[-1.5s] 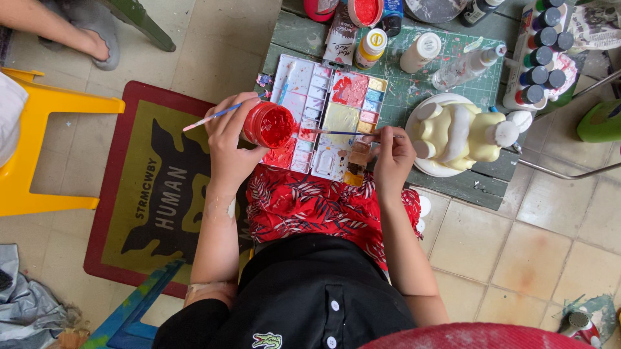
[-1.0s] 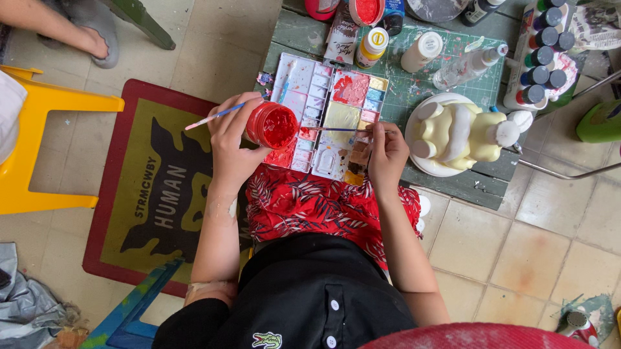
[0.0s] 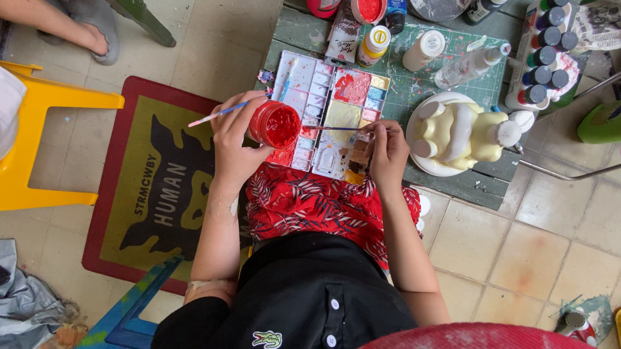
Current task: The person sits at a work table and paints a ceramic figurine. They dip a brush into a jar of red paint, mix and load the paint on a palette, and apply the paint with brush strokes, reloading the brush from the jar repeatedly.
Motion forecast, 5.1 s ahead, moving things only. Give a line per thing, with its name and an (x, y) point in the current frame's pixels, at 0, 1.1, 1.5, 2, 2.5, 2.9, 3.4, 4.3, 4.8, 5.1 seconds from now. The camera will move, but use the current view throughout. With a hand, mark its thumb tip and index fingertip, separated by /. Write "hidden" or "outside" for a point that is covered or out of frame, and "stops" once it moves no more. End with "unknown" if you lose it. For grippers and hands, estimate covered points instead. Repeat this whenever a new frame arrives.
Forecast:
red paint jar: (276, 124) (282, 130) (285, 134) (281, 128) (263, 117) (266, 120) (268, 120) (269, 120) (268, 121) (275, 127)
dark blue paintbrush: (339, 128) (310, 144) (296, 137) (324, 129) (348, 122) (341, 123) (342, 125) (344, 128) (355, 125) (330, 148)
pink and blue paintbrush: (218, 113) (227, 120) (230, 125) (229, 118) (212, 109) (214, 111) (215, 111) (215, 112) (214, 113) (220, 121)
left hand: (280, 138)/(264, 102) (289, 142)/(274, 108) (292, 143)/(278, 110) (284, 142)/(272, 105) (271, 132)/(252, 96) (275, 134)/(255, 98) (275, 135)/(257, 98) (276, 136)/(258, 98) (276, 134)/(257, 98) (280, 137)/(264, 103)
right hand: (381, 126)/(373, 128) (338, 163)/(344, 164) (309, 143)/(313, 143) (373, 123)/(366, 127) (397, 124)/(388, 125) (382, 123)/(376, 125) (382, 132)/(376, 131) (387, 136)/(383, 136) (411, 136)/(402, 135) (381, 160)/(375, 160)

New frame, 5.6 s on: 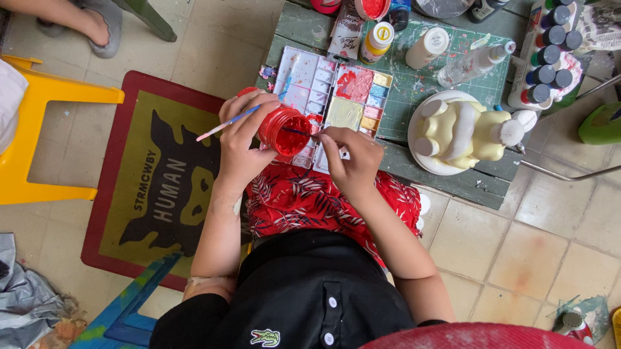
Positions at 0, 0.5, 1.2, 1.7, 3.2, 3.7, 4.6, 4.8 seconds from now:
red paint jar: (284, 130) (273, 119) (275, 119) (277, 120) (288, 134) (277, 121) stops
dark blue paintbrush: (303, 133) (346, 129) (345, 124) (341, 133) (304, 135) (345, 133) (341, 128) (342, 129)
pink and blue paintbrush: (228, 122) (220, 113) (221, 112) (224, 112) (233, 126) (225, 115) (221, 112) (222, 111)
left hand: (290, 138)/(276, 106) (277, 130)/(262, 96) (279, 132)/(264, 95) (276, 136)/(266, 97) (291, 139)/(281, 108) (278, 133)/(267, 98) stops
right hand: (324, 133)/(324, 134) (412, 125)/(400, 126) (388, 127)/(382, 128) (375, 147)/(369, 146) (325, 138)/(325, 138) (404, 133)/(392, 135) (380, 141)/(375, 139) (379, 145)/(374, 142)

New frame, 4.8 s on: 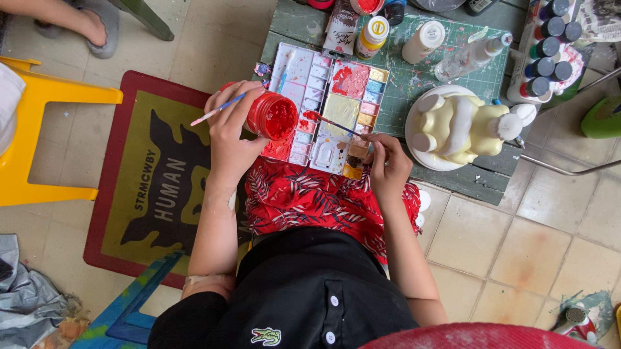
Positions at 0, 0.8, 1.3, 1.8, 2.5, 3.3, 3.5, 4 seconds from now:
right hand: (378, 141)/(373, 139) (383, 143)/(379, 142) (380, 137)/(375, 138) (375, 133)/(370, 136) (393, 128)/(383, 129) (375, 144)/(371, 143) (381, 142)/(375, 142) (380, 135)/(373, 137)

